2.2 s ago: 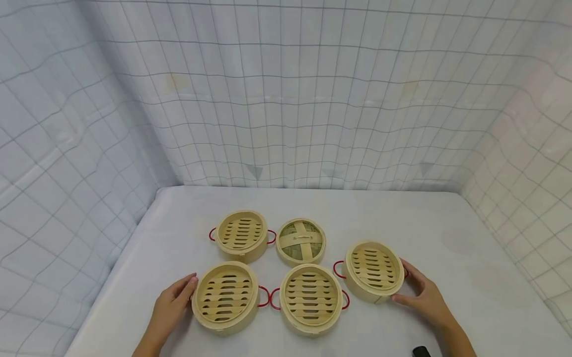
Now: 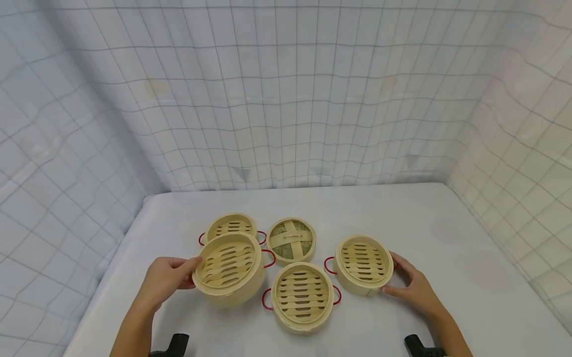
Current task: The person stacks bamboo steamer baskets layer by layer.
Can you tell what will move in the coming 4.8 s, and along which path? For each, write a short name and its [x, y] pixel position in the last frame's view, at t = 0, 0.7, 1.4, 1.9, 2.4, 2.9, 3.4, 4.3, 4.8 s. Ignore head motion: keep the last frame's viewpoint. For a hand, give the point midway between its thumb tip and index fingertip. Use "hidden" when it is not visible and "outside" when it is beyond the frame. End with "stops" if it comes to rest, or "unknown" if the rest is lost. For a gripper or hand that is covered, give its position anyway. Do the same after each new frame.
bamboo steamer basket with red handles: [229, 269] [284, 253] [331, 249] [352, 251] [358, 252] [366, 253] [369, 253] stops
left hand: [194, 263] [247, 247] [296, 236] [316, 239] [323, 240] [329, 243] [333, 245] [332, 249] [333, 249]

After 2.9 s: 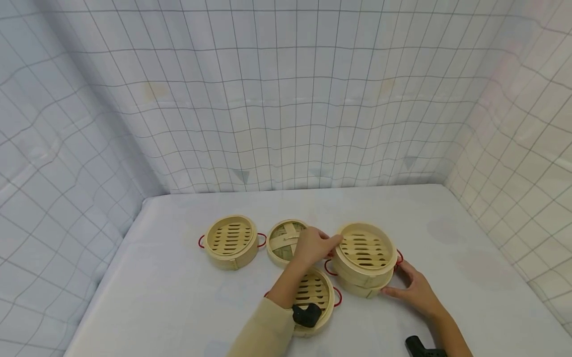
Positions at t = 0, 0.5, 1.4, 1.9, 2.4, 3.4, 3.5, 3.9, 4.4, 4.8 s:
left hand: [329, 244] [332, 246] [332, 251] [333, 251] [315, 241] [259, 270] [258, 274] [263, 284] [270, 293] [270, 295]

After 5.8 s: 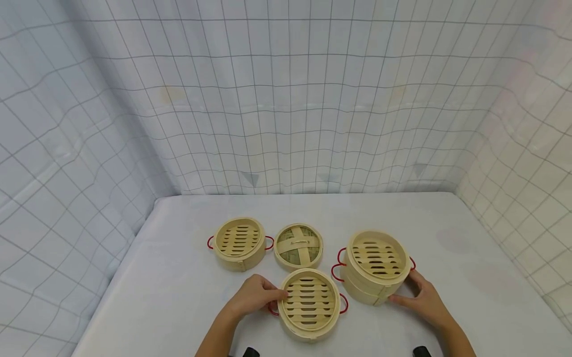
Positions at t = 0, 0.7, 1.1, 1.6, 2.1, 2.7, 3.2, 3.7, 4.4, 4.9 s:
bamboo steamer basket with red handles: [308, 303] [306, 300] [303, 283] [319, 259] [337, 244] [354, 236] [365, 232] [379, 240] [386, 247] [386, 249]
left hand: [277, 296] [273, 289] [268, 275] [281, 252] [298, 236] [314, 228] [324, 226] [336, 230] [344, 238] [343, 241]

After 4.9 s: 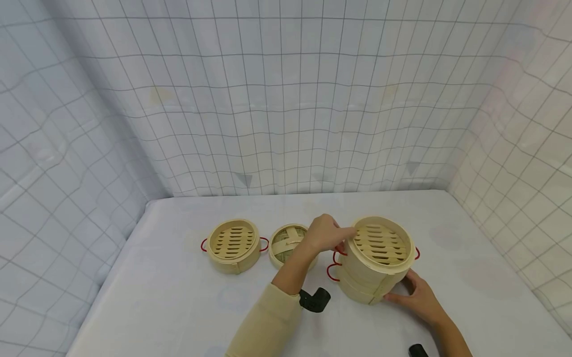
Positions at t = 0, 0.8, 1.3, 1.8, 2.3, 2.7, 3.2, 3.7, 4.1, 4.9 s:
bamboo steamer basket with red handles: [234, 245] [234, 245] [234, 245] [234, 245] [234, 245] [234, 245] [232, 243] [233, 244] [233, 246] [241, 227]
left hand: [338, 241] [316, 233] [261, 235] [223, 233] [191, 230] [200, 238] [206, 238] [205, 241] [204, 243] [207, 227]

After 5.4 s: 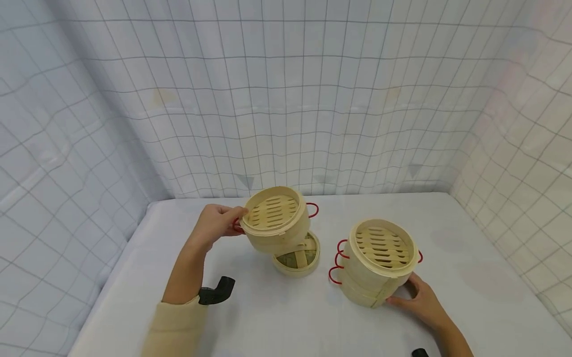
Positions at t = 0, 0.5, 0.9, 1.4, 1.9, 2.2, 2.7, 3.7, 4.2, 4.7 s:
bamboo steamer basket with red handles: [275, 218] [315, 216] [342, 216] [366, 222] [381, 226] [384, 229] [386, 233] stops
left hand: [238, 216] [277, 208] [302, 206] [326, 211] [339, 214] [343, 218] [346, 221] [346, 222] [347, 221] [326, 220]

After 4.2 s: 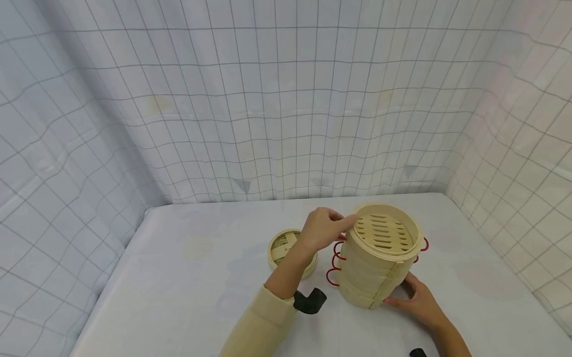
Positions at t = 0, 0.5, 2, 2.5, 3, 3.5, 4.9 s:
woven bamboo steamer lid: [289, 252] [289, 252] [294, 253] [292, 253] [298, 213] [335, 196] [394, 227]
left hand: [344, 223] [323, 222] [289, 247] [288, 245] [291, 205] [326, 184] [391, 215]

